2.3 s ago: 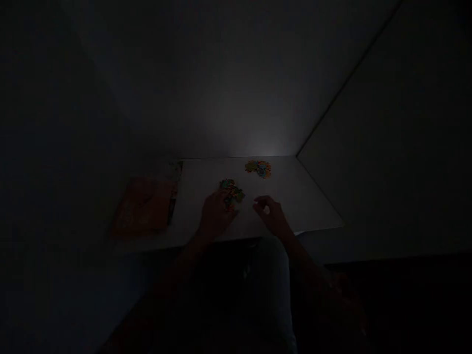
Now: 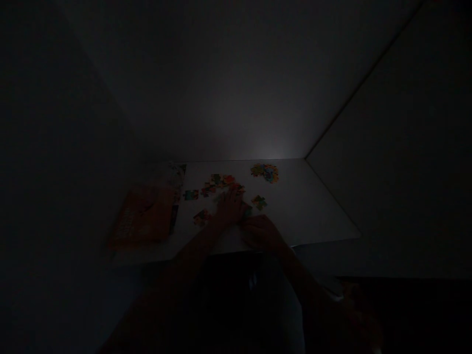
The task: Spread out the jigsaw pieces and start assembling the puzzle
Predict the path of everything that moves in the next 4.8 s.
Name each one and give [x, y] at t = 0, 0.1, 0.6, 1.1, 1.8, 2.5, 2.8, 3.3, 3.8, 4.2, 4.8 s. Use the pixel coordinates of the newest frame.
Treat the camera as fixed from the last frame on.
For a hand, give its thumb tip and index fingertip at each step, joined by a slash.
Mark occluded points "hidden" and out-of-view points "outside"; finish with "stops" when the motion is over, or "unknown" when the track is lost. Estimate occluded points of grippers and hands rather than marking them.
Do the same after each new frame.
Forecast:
green jigsaw piece: hidden hidden [229, 220] [227, 231] stops
green and orange jigsaw piece: hidden hidden [215, 179] [215, 179] [215, 179] [215, 179] [215, 179] [215, 179] [228, 172] [231, 169] [231, 169]
orange jigsaw piece: [229, 180] [229, 180] [229, 180] [229, 180] [229, 180] [225, 176] [234, 178] [239, 180] stops
left hand: [245, 205]/[245, 194] [248, 206]/[248, 193] [224, 209]/[223, 199] [223, 223]/[228, 208] [222, 217]/[226, 203] [222, 216]/[216, 202] [223, 214]/[215, 200] [223, 213]/[216, 199] stops
right hand: [242, 236]/[238, 231] [243, 233]/[237, 228] [246, 220]/[244, 209] [246, 218]/[249, 201] [243, 215]/[236, 201] [221, 190]/[216, 180] [229, 193]/[224, 184] [222, 194]/[216, 185] [224, 182]/[225, 174] [221, 184]/[222, 175] [213, 201]/[208, 195]

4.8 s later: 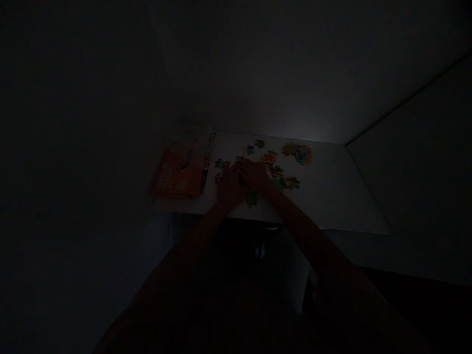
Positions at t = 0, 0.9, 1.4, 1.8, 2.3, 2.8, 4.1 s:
green jigsaw piece: [251, 199] [251, 199] [251, 199] [251, 199] [251, 199] [240, 191] [237, 187]
orange jigsaw piece: [270, 156] [270, 156] [270, 155] [261, 152] stops
pink and green jigsaw piece: hidden [268, 195] [268, 195] [268, 195] [268, 195] [268, 195] [292, 184]
left hand: [247, 182]/[238, 169] [249, 179]/[245, 164] [269, 170]/[269, 162] [263, 170]/[259, 157] [252, 199]/[248, 180] [242, 191]/[235, 177] [231, 188]/[231, 177]
right hand: [239, 172]/[234, 165] [273, 193]/[273, 181] [272, 192]/[276, 178] [270, 192]/[276, 178] [272, 191]/[276, 178] [275, 190]/[277, 177] [290, 185]/[293, 174]

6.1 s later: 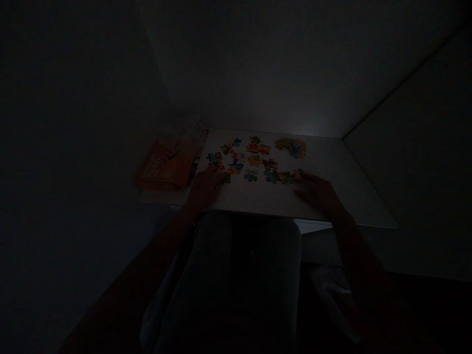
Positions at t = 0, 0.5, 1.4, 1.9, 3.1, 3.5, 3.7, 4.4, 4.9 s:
green jigsaw piece: [225, 178] [218, 169] stops
orange and teal jigsaw piece: [235, 168] [235, 168] [236, 179] [235, 185] stops
left hand: [219, 182]/[225, 174] [224, 184]/[219, 170] [238, 186]/[228, 174] [230, 187]/[234, 180] [228, 191]/[223, 174] [228, 191]/[224, 174] [229, 191]/[223, 174] [222, 187]/[221, 171] [225, 189]/[228, 181]
right hand: [297, 190]/[291, 181] [258, 164]/[259, 162] [242, 168]/[240, 167] [251, 160]/[248, 161] [261, 146]/[263, 150] [266, 145]/[266, 147] [265, 144]/[265, 146] [261, 143]/[263, 147] [259, 144]/[261, 147]

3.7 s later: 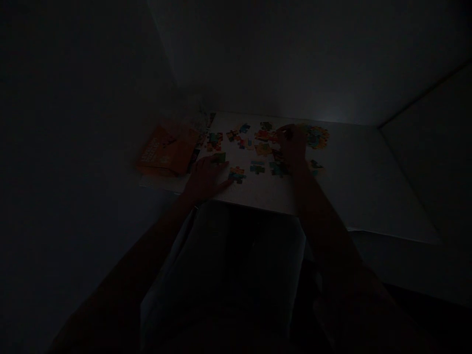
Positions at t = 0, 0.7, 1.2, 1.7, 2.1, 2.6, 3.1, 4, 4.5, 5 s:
left hand: [230, 181]/[226, 163] [224, 176]/[224, 160] [226, 180]/[231, 170] [226, 178]/[222, 159] [226, 177]/[219, 160] [228, 176]/[220, 160] [226, 176]/[215, 160] [225, 140]/[217, 136] [229, 139]/[220, 134] [227, 130]/[230, 128]
right hand: [276, 132]/[277, 134] [271, 129]/[274, 134] [269, 131]/[272, 135] [270, 133]/[272, 136] [267, 134]/[272, 139] [275, 134]/[277, 137] [275, 140]/[276, 142] [272, 143]/[271, 142] stops

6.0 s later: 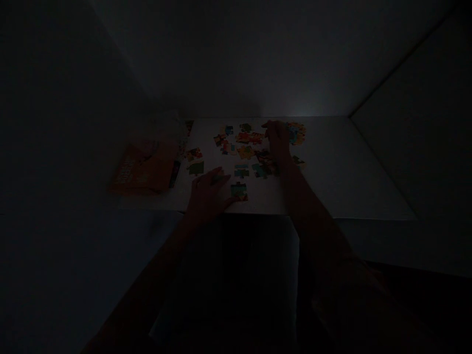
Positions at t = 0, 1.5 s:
orange and teal jigsaw piece: [239, 192] [219, 180]
left hand: [230, 197]/[227, 177] [213, 187]/[217, 175]
right hand: [268, 115]/[259, 127] [222, 199]/[219, 186]

